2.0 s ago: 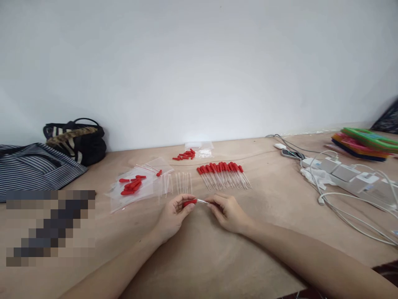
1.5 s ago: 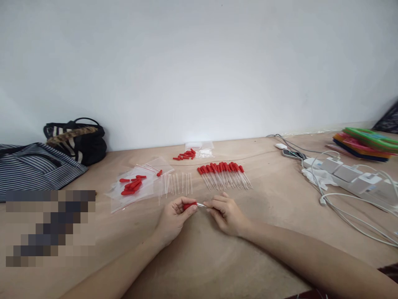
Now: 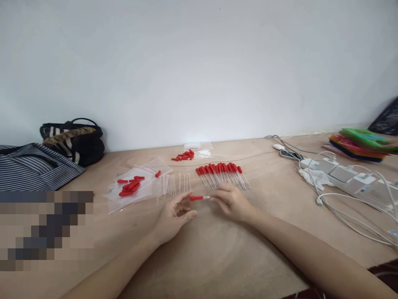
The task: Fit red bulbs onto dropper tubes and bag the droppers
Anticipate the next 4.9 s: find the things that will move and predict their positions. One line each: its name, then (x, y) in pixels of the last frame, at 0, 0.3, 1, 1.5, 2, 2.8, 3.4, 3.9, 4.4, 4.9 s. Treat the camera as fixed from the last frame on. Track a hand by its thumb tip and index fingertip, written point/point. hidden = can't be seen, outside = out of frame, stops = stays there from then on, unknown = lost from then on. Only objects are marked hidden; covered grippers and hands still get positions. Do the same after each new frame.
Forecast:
red rubber bulb: (196, 198) (242, 165) (238, 169) stops
clear dropper tube: (210, 198) (249, 171) (244, 177) (245, 180) stops
red rubber bulb: (158, 174) (158, 174) (158, 174) (157, 173) (182, 206) (190, 202) (188, 203) (188, 208) (189, 209) (195, 198)
clear dropper tube: (189, 183) (189, 183) (189, 183) (189, 183) (189, 182) (206, 199) (201, 205) (201, 208) (201, 208) (208, 197)
left hand: (194, 211)/(194, 196) (180, 196)/(178, 188) (165, 188)/(165, 186) (160, 170)/(155, 175) (179, 204)/(182, 202) (193, 205)/(194, 203) (194, 206)/(193, 203) (196, 210)/(195, 206) (197, 213)/(197, 207) (194, 210)/(190, 195)
right hand: (214, 197)/(209, 195) (248, 170)/(247, 173) (243, 174)/(244, 177) (213, 187)/(211, 189) (185, 183)/(188, 179) (213, 205)/(208, 206) (207, 210)/(203, 214) (213, 209)/(202, 209) (210, 209)/(201, 211) (213, 195)/(208, 196)

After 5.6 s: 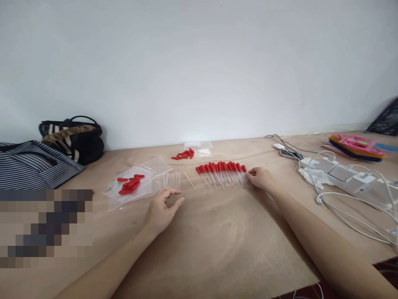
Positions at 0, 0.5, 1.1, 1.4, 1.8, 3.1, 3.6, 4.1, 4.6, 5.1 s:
red rubber bulb: hidden hidden (132, 183) (188, 199) (193, 202) (192, 208) (191, 208) (191, 209) (190, 211) (242, 160)
clear dropper tube: (189, 180) (189, 180) (188, 179) (206, 182) (208, 200) (206, 208) (205, 208) (204, 207) (204, 208) (249, 167)
left hand: (181, 198)/(181, 194) (139, 183)/(134, 182) (143, 179)/(142, 180) (186, 200)/(184, 198) (196, 206)/(196, 201) (199, 211)/(199, 205) (199, 211)/(198, 200) (199, 212)/(199, 201) (200, 213)/(200, 203) (168, 188)/(166, 182)
right hand: (247, 174)/(247, 177) (209, 185)/(206, 183) (189, 183)/(188, 180) (210, 185)/(209, 189) (214, 204)/(209, 206) (212, 210)/(207, 210) (212, 207)/(207, 211) (210, 206)/(205, 211) (208, 208)/(203, 209) (246, 169)/(243, 170)

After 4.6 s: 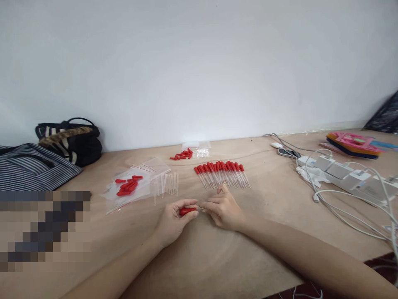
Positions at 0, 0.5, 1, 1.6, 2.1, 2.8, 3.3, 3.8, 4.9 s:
red rubber bulb: (188, 211) (239, 159) (240, 166) (240, 166) (241, 167) hidden hidden hidden hidden
clear dropper tube: (201, 208) (246, 167) (245, 175) (246, 176) (246, 179) hidden hidden hidden hidden
red rubber bulb: hidden hidden hidden (128, 188) (151, 179) (173, 202) (189, 203) stops
clear dropper tube: hidden (177, 183) (177, 183) (177, 183) (177, 183) (183, 174) (201, 203) (200, 205) (199, 202)
left hand: (198, 213)/(198, 203) (166, 189)/(163, 183) (137, 183)/(136, 182) (136, 185)/(128, 186) (150, 183)/(148, 184) (176, 205)/(175, 205) (192, 207)/(192, 203) stops
right hand: (205, 208)/(201, 210) (244, 169)/(241, 170) (244, 173)/(243, 174) (244, 170)/(243, 172) (187, 186)/(188, 187) (184, 178)/(186, 182) (207, 205)/(203, 206) (205, 208)/(200, 208) (204, 203)/(201, 203)

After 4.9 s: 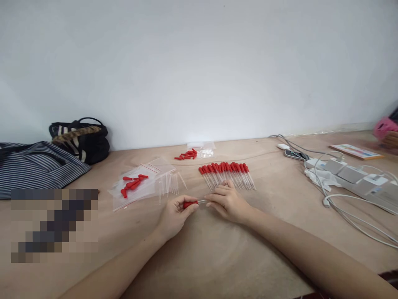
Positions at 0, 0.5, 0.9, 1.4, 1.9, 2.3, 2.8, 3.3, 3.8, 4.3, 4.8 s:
red rubber bulb: (190, 203) (230, 161) (232, 168) hidden hidden hidden hidden hidden hidden hidden hidden
clear dropper tube: (204, 202) (238, 170) (236, 177) hidden hidden hidden hidden hidden hidden hidden hidden
red rubber bulb: hidden hidden hidden (133, 184) (152, 181) (191, 198) (192, 198) (191, 200) (191, 204) (192, 206) (192, 208)
clear dropper tube: (183, 180) (183, 180) (183, 180) (183, 180) (199, 186) (216, 192) (206, 200) (205, 202) (204, 203) (204, 205) (204, 207)
left hand: (198, 207)/(198, 203) (165, 187)/(163, 183) (143, 185)/(138, 181) (137, 184)/(135, 184) (152, 182)/(151, 182) (192, 202)/(193, 197) (194, 201)/(197, 198) (195, 203)/(195, 199) (197, 207)/(196, 203) (199, 210)/(199, 205) (201, 211)/(201, 207)
right hand: (209, 203)/(205, 203) (239, 173)/(237, 177) (238, 176)/(239, 179) (191, 183)/(192, 182) unknown

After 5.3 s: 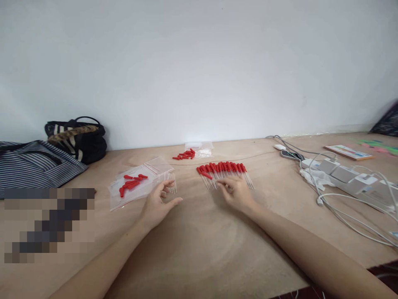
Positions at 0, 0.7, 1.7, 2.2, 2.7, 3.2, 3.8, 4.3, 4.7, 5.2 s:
red rubber bulb: (207, 175) (231, 168) hidden hidden hidden hidden hidden hidden hidden hidden
clear dropper tube: (219, 182) (236, 177) hidden hidden hidden hidden hidden hidden hidden hidden
red rubber bulb: hidden hidden (130, 185) (150, 180) (192, 199) (188, 203) (192, 208) (191, 208) (237, 161) (247, 169)
clear dropper tube: hidden hidden (172, 178) (191, 176) (206, 198) (202, 204) (204, 206) (202, 205) (245, 168) (252, 178)
left hand: (180, 197)/(173, 181) (149, 186)/(145, 182) (135, 185)/(134, 185) (150, 183)/(151, 183) (194, 203)/(195, 199) (195, 204)/(193, 200) (195, 211)/(197, 204) (197, 211)/(198, 202) (167, 191)/(164, 182) (146, 189)/(140, 181)
right hand: (221, 185)/(217, 185) (237, 174)/(234, 176) (173, 178)/(178, 182) (195, 183)/(194, 182) (213, 202)/(205, 201) (210, 207)/(201, 206) (215, 206)/(201, 206) (211, 206)/(201, 208) (245, 170)/(242, 169) (251, 174)/(250, 178)

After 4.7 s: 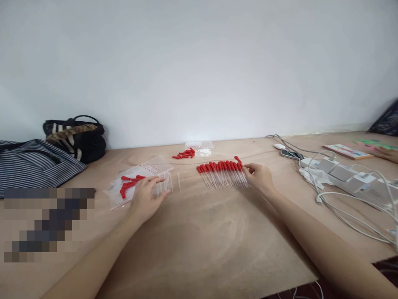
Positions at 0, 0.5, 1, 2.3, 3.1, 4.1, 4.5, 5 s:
red rubber bulb: (238, 159) (247, 168) (247, 167) (250, 168) stops
clear dropper tube: (246, 167) (252, 177) (252, 178) (255, 179) stops
red rubber bulb: hidden hidden hidden (128, 185) (192, 198) (191, 203) (192, 205) (203, 180)
clear dropper tube: (179, 181) (179, 181) (179, 181) (187, 180) (205, 197) (204, 202) (203, 204) (216, 184)
left hand: (168, 190)/(165, 181) (146, 188)/(141, 180) (140, 188)/(134, 181) (134, 180)/(134, 176) (194, 198)/(190, 193) (199, 206)/(196, 198) (200, 209)/(198, 199) (189, 197)/(182, 182)
right hand: (245, 169)/(242, 168) (251, 173)/(251, 177) (252, 175)/(251, 176) (192, 188)/(189, 186) (211, 202)/(202, 199) (214, 205)/(200, 203) (215, 206)/(200, 205) (219, 187)/(213, 185)

